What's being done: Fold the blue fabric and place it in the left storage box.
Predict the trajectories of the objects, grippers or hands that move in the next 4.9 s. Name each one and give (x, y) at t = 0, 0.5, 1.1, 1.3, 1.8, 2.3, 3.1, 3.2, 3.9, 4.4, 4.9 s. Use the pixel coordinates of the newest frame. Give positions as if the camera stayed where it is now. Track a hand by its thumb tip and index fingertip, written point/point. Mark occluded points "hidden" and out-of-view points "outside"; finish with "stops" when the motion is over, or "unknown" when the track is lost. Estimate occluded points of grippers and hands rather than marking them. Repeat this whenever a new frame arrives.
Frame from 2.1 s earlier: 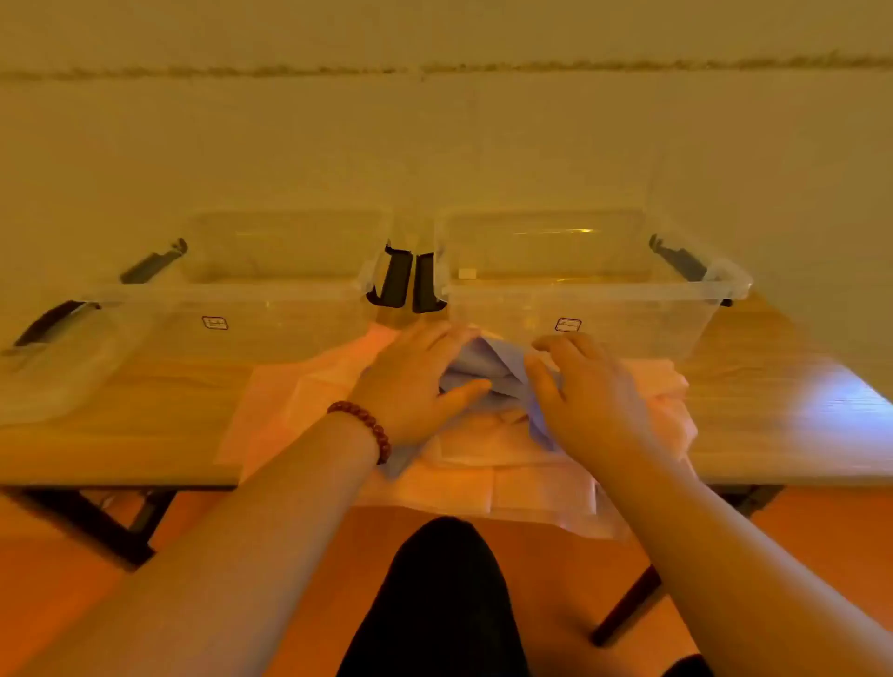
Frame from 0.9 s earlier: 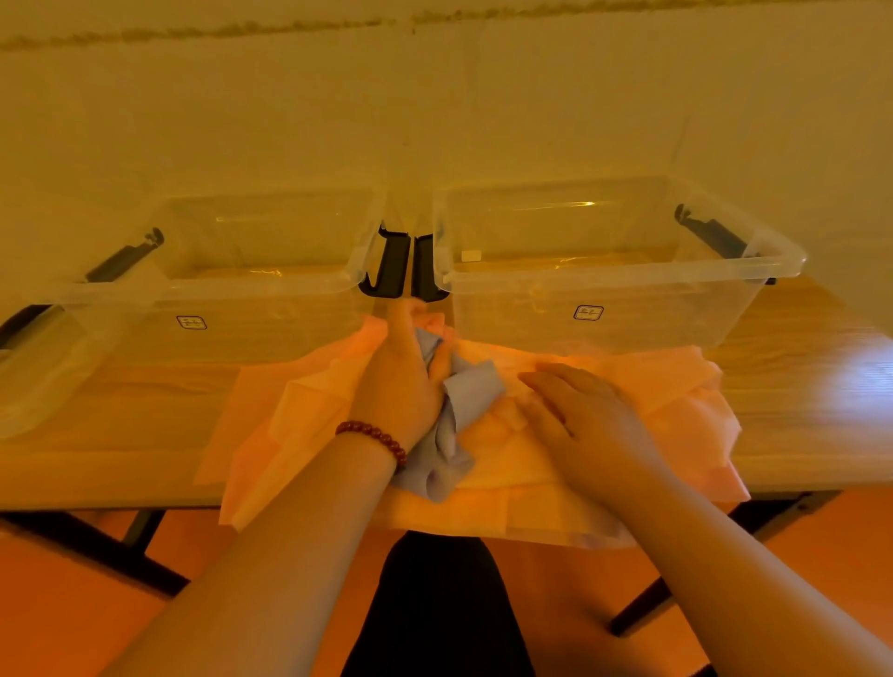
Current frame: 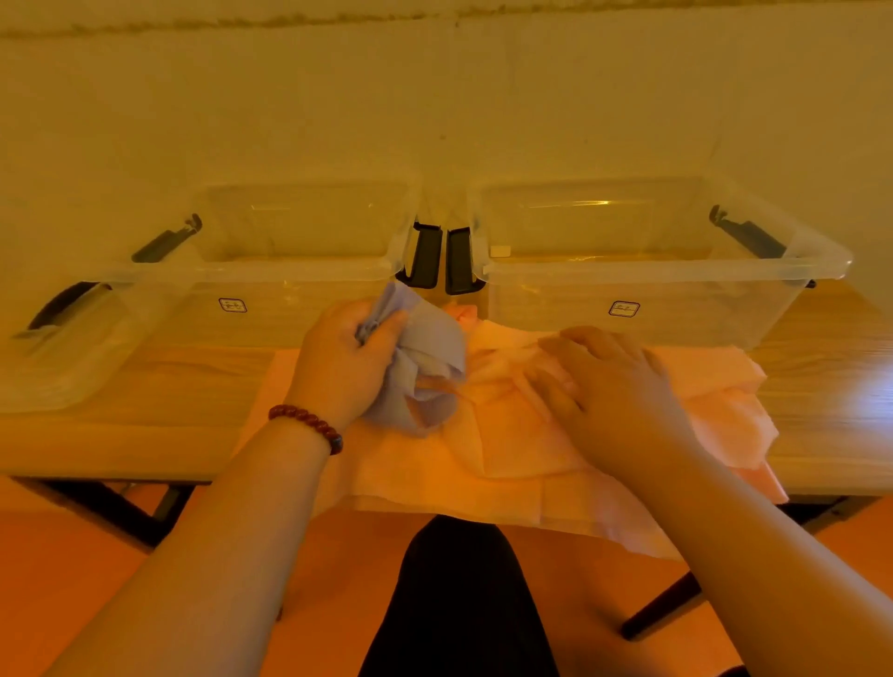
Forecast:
blue fabric strip: (416, 357) (314, 385) (312, 398) (300, 384) (305, 369) (368, 321) (480, 277) (483, 267) (502, 226) (524, 201) (528, 224)
crumpled blue fabric strips: (413, 368) (307, 397) (298, 412) (285, 413) hidden hidden hidden hidden hidden hidden hidden
left hand: (396, 306)/(390, 333) (303, 346)/(303, 332) (316, 350)/(290, 369) (304, 312)/(269, 340) (293, 260)/(319, 285) (415, 198)/(413, 207) (508, 197)/(506, 218) (503, 180)/(500, 205) (495, 166)/(519, 183) (534, 109)/(543, 148) (510, 100)/(522, 97)
right hand: (530, 366)/(535, 340) (356, 362)/(364, 346) (367, 355)/(373, 348) (376, 353)/(379, 341) (399, 318)/(398, 306) (450, 248)/(432, 253) (533, 146)/(531, 167) (538, 141)/(538, 159) (553, 64)/(546, 81) (582, 22)/(579, 32) (543, 84)/(538, 72)

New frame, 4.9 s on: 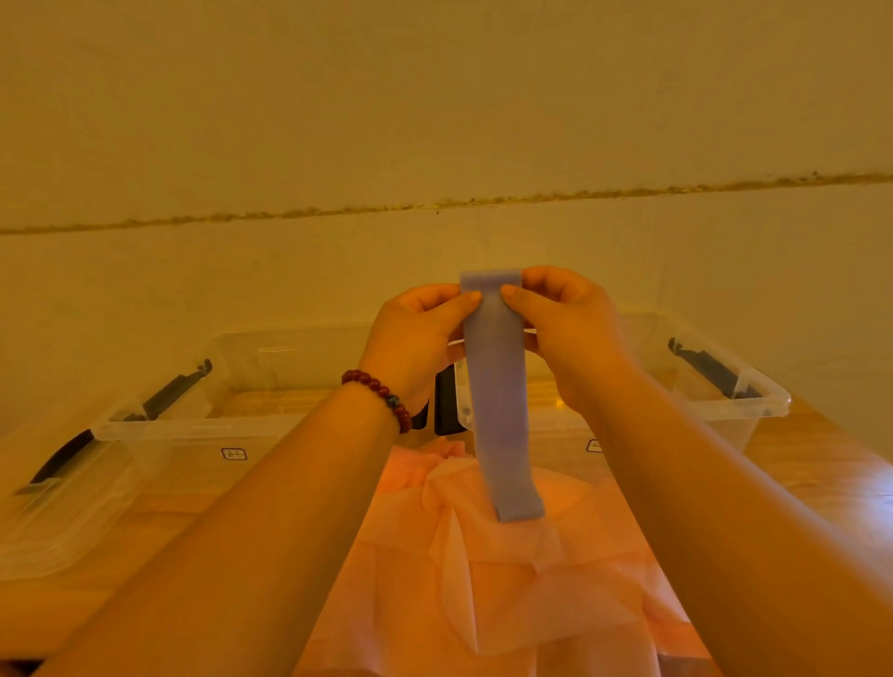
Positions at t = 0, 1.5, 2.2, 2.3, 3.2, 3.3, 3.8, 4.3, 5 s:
blue fabric strip: (498, 394) (497, 425) (493, 427) (497, 427) (497, 434) (499, 435) (501, 435) (506, 430) (509, 425)
left hand: (476, 296)/(485, 294) (466, 331)/(477, 319) (471, 332)/(480, 327) (469, 332)/(481, 325) (469, 346)/(470, 322) (469, 349)/(475, 325) (470, 355)/(486, 340) (472, 349)/(483, 332) (474, 337)/(485, 316)
right hand: (501, 286)/(494, 282) (495, 331)/(484, 324) (493, 328)/(489, 326) (496, 327)/(490, 324) (490, 345)/(490, 333) (491, 345)/(490, 334) (492, 345)/(494, 343) (494, 346)/(498, 337) (502, 341)/(501, 328)

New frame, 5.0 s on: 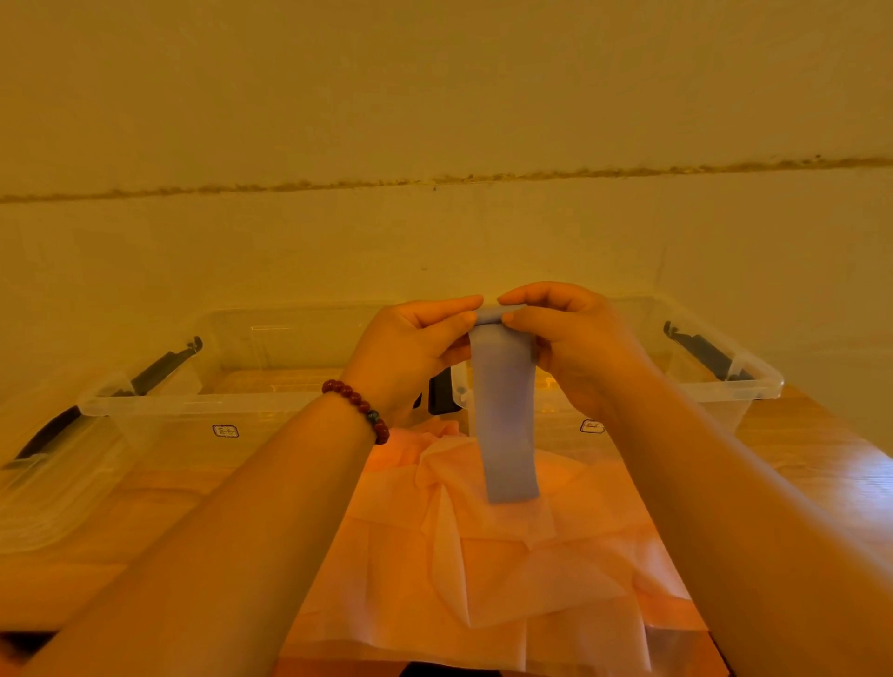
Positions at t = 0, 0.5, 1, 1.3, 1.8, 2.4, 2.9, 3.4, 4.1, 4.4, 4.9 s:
blue fabric strip: (505, 402) (505, 403) (506, 390) (501, 397) (497, 401) stops
left hand: (471, 313)/(482, 292) (473, 313)/(480, 289) (491, 325)/(503, 326) (484, 330)/(500, 327) (483, 335)/(501, 335) (478, 325)/(497, 330) (484, 345)/(500, 347) (479, 337)/(491, 343) (480, 343)/(498, 353) (476, 357)/(489, 370) (477, 357)/(491, 359)
right hand: (500, 318)/(499, 304) (498, 312)/(497, 302) (509, 311)/(506, 299) (503, 308)/(505, 304) (498, 321)/(496, 312) (487, 319)/(485, 319) (490, 324)/(491, 316) (487, 327)/(484, 320) (488, 335)/(487, 323) (495, 343)/(489, 324) (485, 340)/(488, 324)

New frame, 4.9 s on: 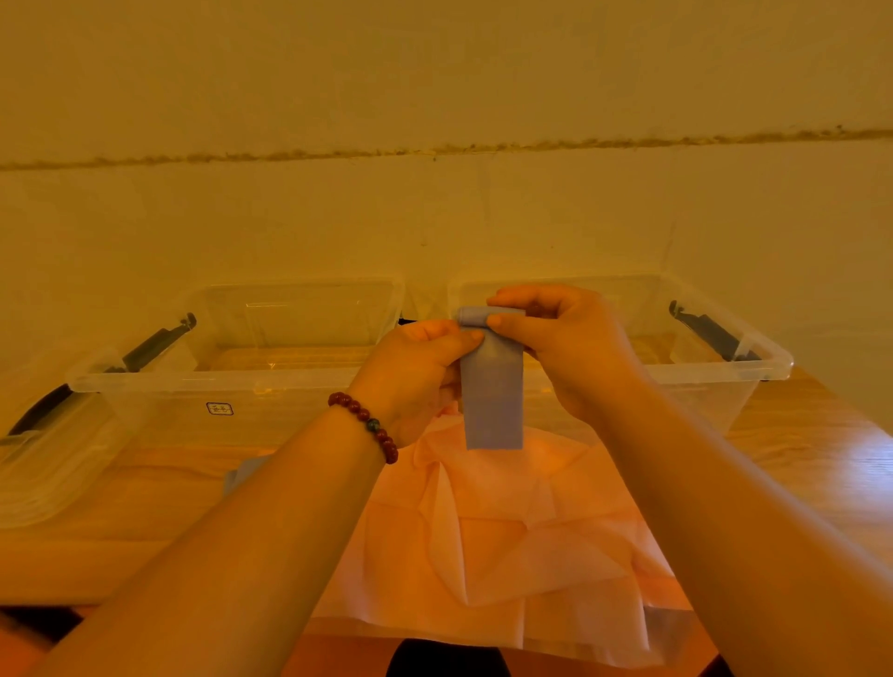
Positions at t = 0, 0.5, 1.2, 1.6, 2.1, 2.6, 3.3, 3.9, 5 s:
blue fabric strip: (493, 375) (495, 375) (485, 365) (491, 366) (488, 361) (488, 356) (484, 354) (487, 358) (481, 344)
left hand: (477, 334)/(492, 336) (479, 321)/(496, 327) (477, 321)/(493, 313) (478, 337)/(492, 342) (479, 321)/(493, 329) (479, 334)/(495, 333) (464, 329)/(453, 290) (473, 338)/(460, 297) (467, 328)/(467, 310)
right hand: (486, 316)/(490, 299) (485, 322)/(486, 309) (487, 319)/(488, 300) (491, 322)/(488, 302) (484, 322)/(495, 300) (491, 314)/(495, 301) (482, 321)/(483, 301) (485, 328)/(487, 310) (480, 333)/(480, 313)

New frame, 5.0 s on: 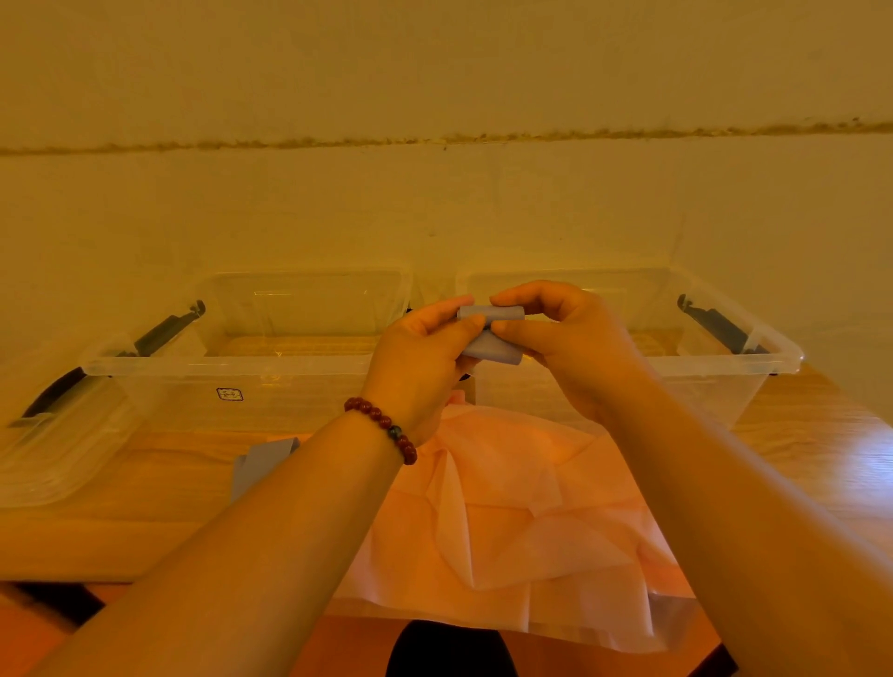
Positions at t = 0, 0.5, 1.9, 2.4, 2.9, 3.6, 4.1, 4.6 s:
blue fabric strip: (491, 332) (491, 324) (421, 330) (388, 311) (326, 277) (306, 289) (319, 314) (340, 327)
left hand: (478, 316)/(478, 299) (483, 323)/(481, 302) (408, 324)/(411, 308) (338, 289)/(348, 279) (279, 291)/(286, 292) (240, 302)/(242, 312) (216, 297)/(222, 290) (221, 300)/(215, 290)
right hand: (491, 322)/(492, 301) (492, 313)/(496, 297) (431, 322)/(426, 310) (400, 310)/(399, 295) (334, 280)/(330, 264) (314, 292)/(305, 278) (326, 311)/(327, 308) (346, 319)/(352, 320)

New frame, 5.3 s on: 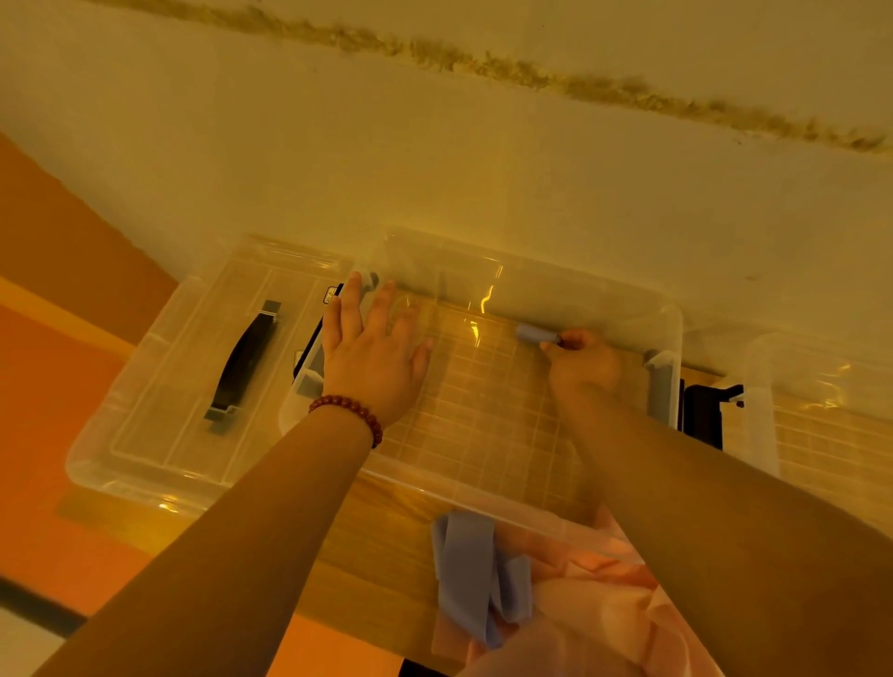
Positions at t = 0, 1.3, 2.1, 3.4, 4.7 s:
crumpled blue fabric strips: (477, 575) (477, 575) (477, 575) (477, 575) (551, 622)
left hand: (428, 335)/(409, 299) (428, 337)/(409, 300) (467, 350)/(452, 304) (666, 664)/(658, 599) (549, 665)/(557, 668)
right hand: (548, 336)/(557, 334) (549, 339)/(562, 338) (542, 355)/(533, 344) outside/(701, 647) outside/(633, 624)

